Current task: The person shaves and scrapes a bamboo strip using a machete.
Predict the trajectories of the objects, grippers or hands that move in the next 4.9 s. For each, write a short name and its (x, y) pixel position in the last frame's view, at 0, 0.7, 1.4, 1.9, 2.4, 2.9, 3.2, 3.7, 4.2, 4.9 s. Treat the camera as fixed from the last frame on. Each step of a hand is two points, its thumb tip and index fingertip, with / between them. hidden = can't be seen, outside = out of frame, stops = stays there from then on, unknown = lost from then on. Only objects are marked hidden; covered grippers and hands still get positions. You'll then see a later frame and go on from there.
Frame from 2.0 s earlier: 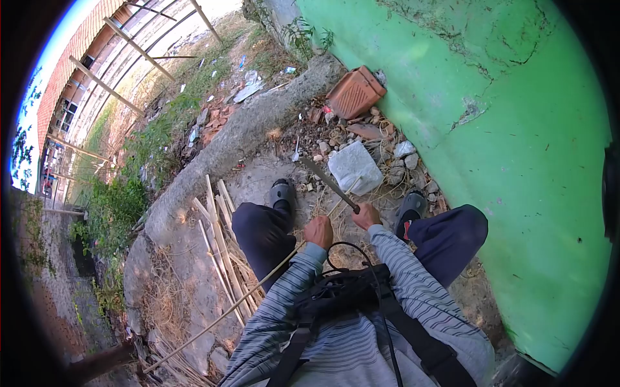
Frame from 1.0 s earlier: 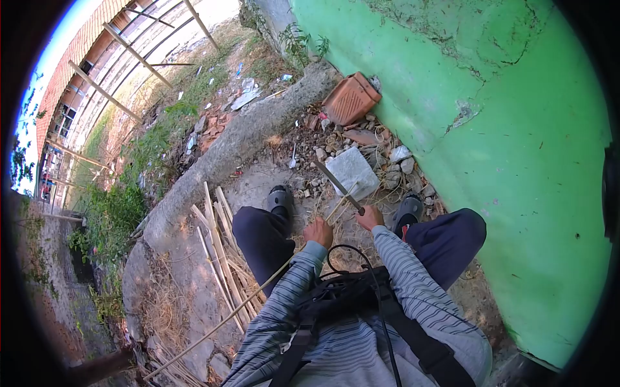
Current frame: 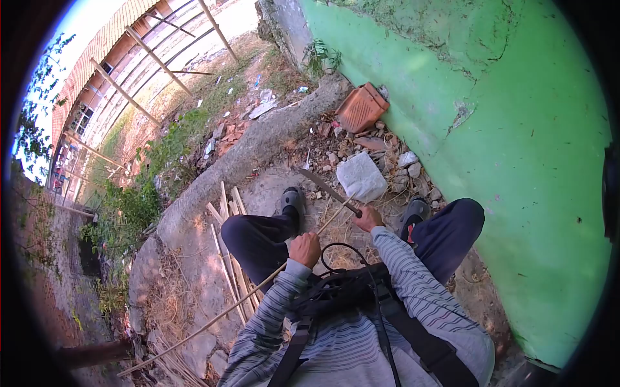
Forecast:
machete: (332, 193) (342, 197) (337, 200) (345, 202) (354, 185) (360, 182) (344, 195) (336, 200) (333, 199) (343, 196)
long thin bamboo strip: (262, 284) (255, 287) (243, 285) (242, 292) (258, 281) (284, 280) (280, 284) stops
left hand: (314, 241)/(311, 242) (313, 248)/(310, 249) (305, 250)/(301, 253) (303, 259)/(298, 262) (305, 239)/(298, 246) (333, 214)/(328, 220) (338, 216)/(332, 222) stops
right hand: (353, 216)/(357, 215) (357, 220)/(360, 219) (354, 223)/(358, 224) (362, 226)/(366, 225) (359, 212)/(364, 214) (359, 213)/(365, 214) (355, 225)/(360, 223) (352, 227)/(357, 224) (351, 226)/(353, 222) (355, 222)/(360, 220)

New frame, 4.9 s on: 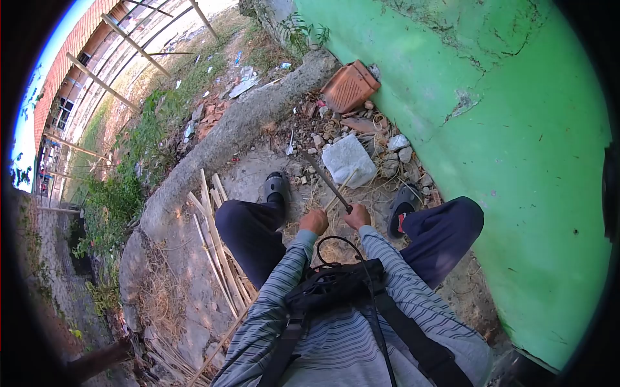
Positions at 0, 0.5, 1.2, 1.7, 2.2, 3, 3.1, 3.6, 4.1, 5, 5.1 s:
machete: (330, 186) (331, 182) (322, 187) (327, 185) (340, 176) (319, 186) (319, 186) (328, 181) (325, 185) (339, 182) (329, 187)
right hand: (344, 214)/(349, 212) (348, 210)/(352, 207) (346, 212)/(350, 208) (347, 211)/(351, 208) (352, 207)/(358, 203) (339, 212)/(344, 211) (339, 211)/(344, 211) (343, 206)/(348, 208) (342, 208)/(346, 209) (351, 209)/(356, 211) (346, 210)/(350, 211)

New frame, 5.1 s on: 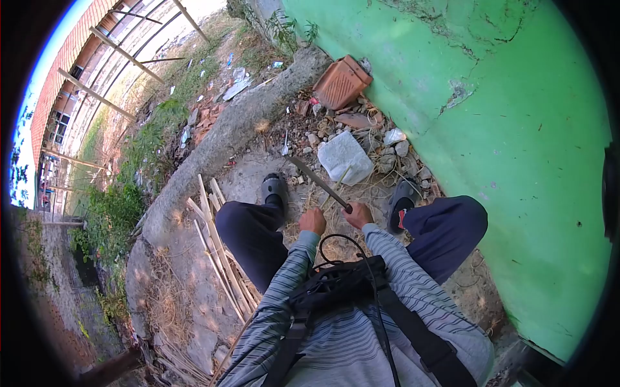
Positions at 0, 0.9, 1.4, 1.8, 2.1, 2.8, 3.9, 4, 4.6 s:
machete: (325, 187) (327, 184) (330, 182) (333, 180) (333, 181) (324, 183) (329, 179) (326, 181) (346, 180)
long thin bamboo strip: (271, 286) (271, 287) (270, 289) (270, 288) (272, 286) (265, 294) (254, 297) (254, 296) (236, 302)
left hand: (323, 211)/(318, 216) (318, 216)/(317, 218) (318, 216)/(317, 218) (317, 216)/(316, 219) (319, 215)/(317, 218) (314, 227)/(311, 229) (302, 248)/(299, 249) (304, 247)/(301, 247) (284, 257)/(278, 260)

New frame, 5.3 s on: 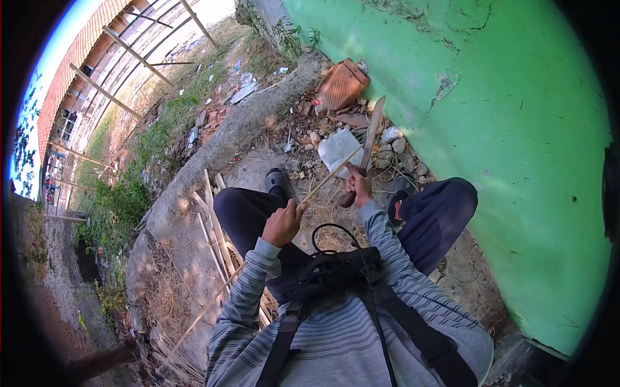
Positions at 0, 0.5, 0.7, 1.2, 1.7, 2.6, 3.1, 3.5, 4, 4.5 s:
machete: (367, 150) (383, 149) (386, 149) (386, 148) (345, 165) (321, 176) (322, 176) (324, 174) stops
left hand: (304, 209)/(293, 212) (309, 204)/(306, 220) (312, 204)/(308, 220) (315, 208)/(307, 214) (322, 195)/(315, 196) stops
right hand: (350, 164)/(349, 169) (365, 162)/(356, 163) (365, 160)/(368, 174) (363, 160)/(362, 166) (345, 192)/(346, 194) (336, 200)/(340, 200) (337, 198)/(342, 200) stops

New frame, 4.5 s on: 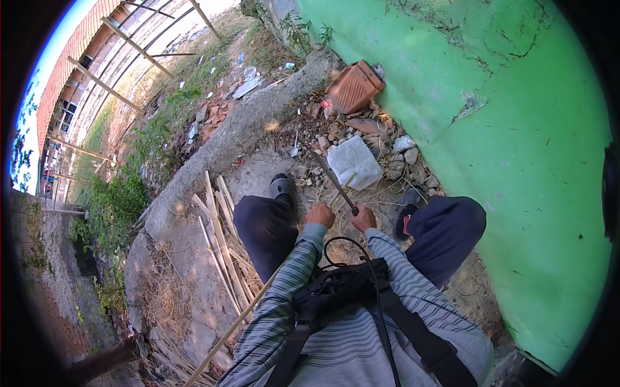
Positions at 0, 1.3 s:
machete: (338, 188) (324, 193)
long thin bamboo strip: (270, 281) (262, 291)
left hand: (330, 210)/(325, 211) (321, 235)/(318, 235)

